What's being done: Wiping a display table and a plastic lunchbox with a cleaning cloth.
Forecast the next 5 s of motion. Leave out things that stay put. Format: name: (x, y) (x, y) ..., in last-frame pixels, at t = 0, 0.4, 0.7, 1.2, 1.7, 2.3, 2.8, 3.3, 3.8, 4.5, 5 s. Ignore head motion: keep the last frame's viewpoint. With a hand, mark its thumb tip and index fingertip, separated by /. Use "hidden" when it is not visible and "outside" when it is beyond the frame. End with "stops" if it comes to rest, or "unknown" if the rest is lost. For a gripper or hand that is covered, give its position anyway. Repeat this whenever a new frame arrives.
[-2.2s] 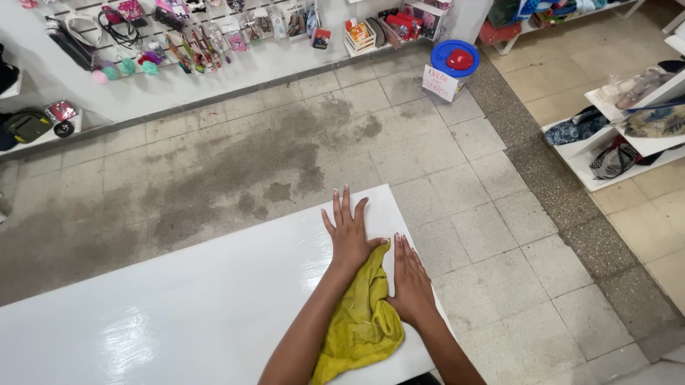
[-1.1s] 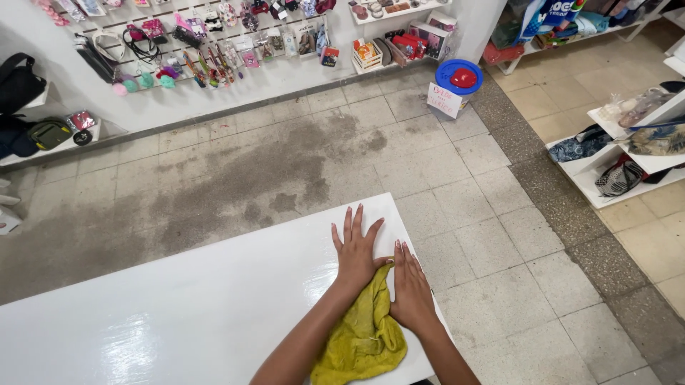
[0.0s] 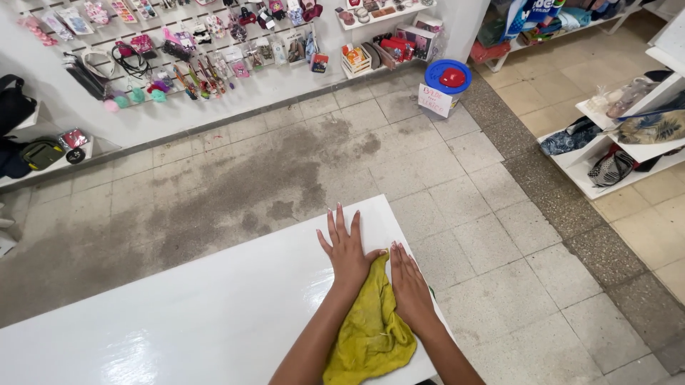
yellow cleaning cloth: (371, 326) (371, 332) (372, 335) (373, 338) (371, 338) (376, 342) (371, 334) (375, 332) (370, 329) (374, 338) (375, 336)
left hand: (386, 251)/(357, 213) (387, 257)/(354, 215) (390, 265)/(362, 218) (388, 265)/(359, 223) (387, 268)/(351, 225) (388, 274)/(361, 226) (387, 268)/(365, 223) (388, 262)/(358, 216) (383, 256)/(355, 213) (383, 266)/(351, 220) (391, 263)/(361, 219)
right hand: (405, 289)/(391, 249) (409, 289)/(392, 248) (398, 287)/(393, 247) (396, 285)/(394, 247) (387, 289)/(394, 247) (400, 289)/(393, 249) (402, 289)/(397, 247) (410, 288)/(397, 247) (406, 286)/(397, 246) stops

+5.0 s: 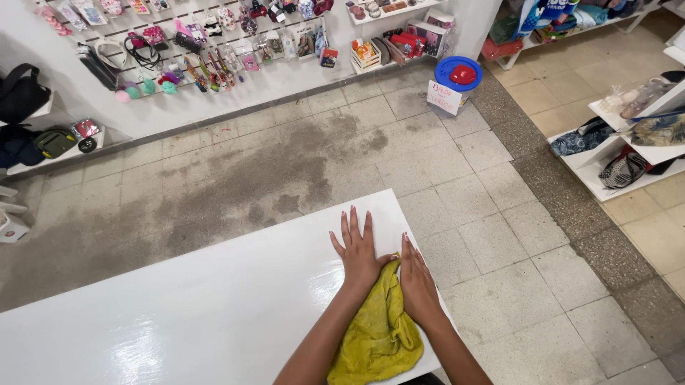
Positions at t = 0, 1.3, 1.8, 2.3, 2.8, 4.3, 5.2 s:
yellow cleaning cloth: (379, 328) (380, 331) (378, 338) (375, 336) (376, 334) (373, 331) (378, 342)
left hand: (396, 257)/(367, 212) (397, 254)/(371, 214) (393, 271)/(368, 228) (385, 271)/(354, 226) (395, 266)/(369, 221) (393, 260)/(356, 212) (398, 272)/(378, 212)
right hand: (406, 280)/(403, 238) (409, 283)/(402, 241) (379, 284)/(402, 240) (374, 291)/(403, 239) (402, 285)/(403, 240) (401, 288)/(403, 240) (388, 284)/(400, 242)

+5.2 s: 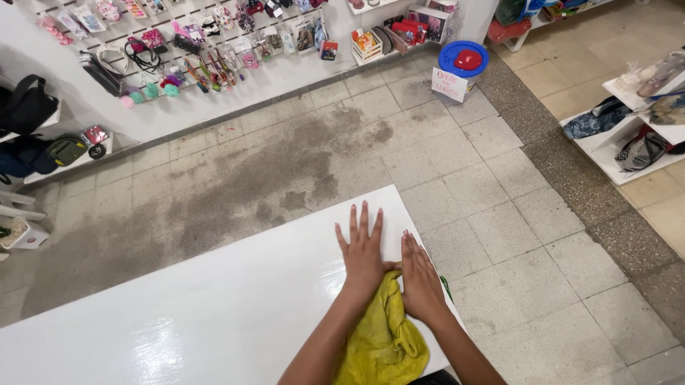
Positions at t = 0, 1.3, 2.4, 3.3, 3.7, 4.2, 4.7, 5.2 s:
yellow cleaning cloth: (383, 340) (380, 340) (377, 341) (380, 338) (379, 330) (385, 342) (382, 331) (381, 315)
left hand: (403, 268)/(380, 208) (401, 268)/(368, 219) (398, 276)/(370, 215) (396, 263)/(372, 220) (397, 254)/(368, 208) (391, 279)/(369, 226) (400, 258)/(373, 209) (396, 247)/(367, 199)
right hand: (393, 281)/(404, 238) (405, 287)/(405, 237) (384, 286)/(405, 236) (399, 288)/(406, 238) (405, 288)/(405, 237) (396, 292)/(405, 238) (412, 286)/(408, 240) (406, 278)/(406, 239)

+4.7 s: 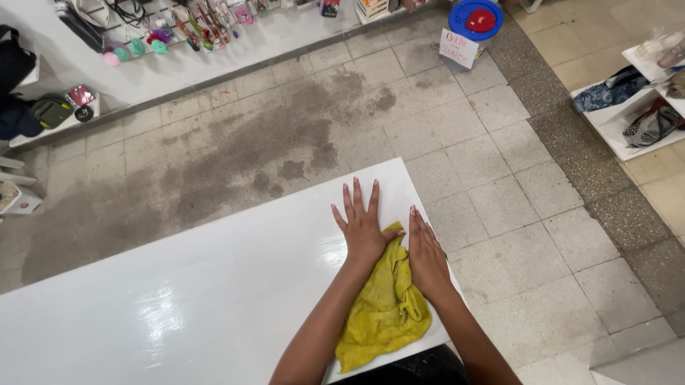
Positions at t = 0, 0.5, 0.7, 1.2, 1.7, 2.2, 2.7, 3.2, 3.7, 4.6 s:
yellow cleaning cloth: (384, 305) (383, 290) (382, 303) (387, 320) (383, 299) (389, 305) (361, 296) (346, 285) (350, 276) (360, 265)
left hand: (403, 233)/(376, 183) (399, 222)/(370, 172) (401, 236)/(376, 183) (397, 253)/(373, 201) (400, 229)/(370, 180) (381, 233)/(374, 220) (377, 252)/(378, 236) (366, 255)/(383, 230) (367, 244)/(375, 213) (382, 233)/(391, 214)
right hand: (415, 261)/(412, 214) (408, 253)/(410, 214) (409, 255)/(409, 214) (402, 264)/(410, 214) (412, 255)/(406, 215) (404, 249)/(396, 219) (384, 265)/(395, 218) (374, 271)/(399, 217) (375, 273)/(400, 216) (378, 263)/(405, 214)

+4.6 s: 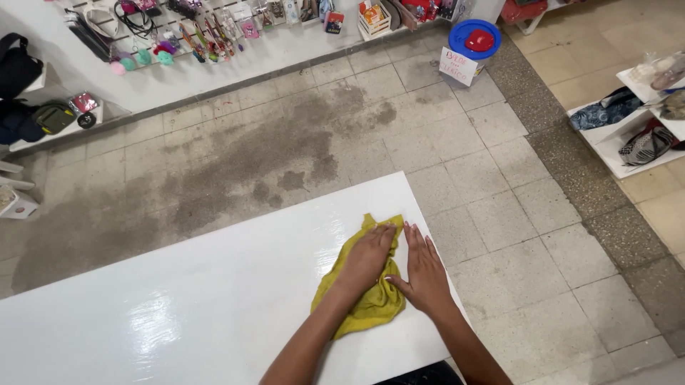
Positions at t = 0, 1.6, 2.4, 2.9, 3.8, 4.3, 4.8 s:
yellow cleaning cloth: (362, 279) (358, 336) (354, 343) (276, 361) (200, 367) outside (185, 370)
left hand: (385, 248)/(394, 229) (396, 312)/(401, 296) (347, 319)/(366, 273) (299, 317)/(296, 294) (206, 335)/(195, 300) outside/(81, 356) (189, 338)/(184, 305)
right hand: (381, 278)/(408, 229) (362, 329)/(372, 274) (322, 330)/(328, 286) (248, 349)/(249, 314) (196, 335)/(196, 306) outside/(84, 362) (187, 335)/(185, 316)

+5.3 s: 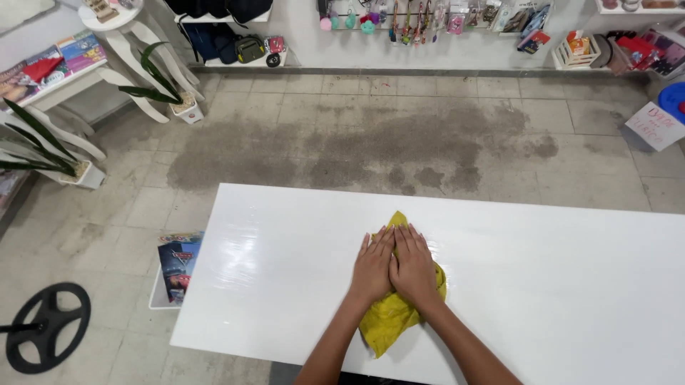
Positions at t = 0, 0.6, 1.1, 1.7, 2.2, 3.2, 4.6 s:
yellow cleaning cloth: (397, 289) (269, 303) (343, 306) (251, 283) (252, 325) (243, 297) (232, 306)
left hand: (392, 261)/(396, 235) (261, 276)/(262, 248) (342, 275)/(353, 248) (235, 262)/(232, 236) (242, 299)/(234, 272) (232, 270)/(233, 244) (228, 279)/(213, 257)
right hand: (394, 257)/(394, 232) (258, 274)/(258, 248) (344, 272)/(354, 247) (231, 258)/(229, 235) (231, 298)/(229, 270) (231, 268)/(231, 242) (210, 277)/(200, 255)

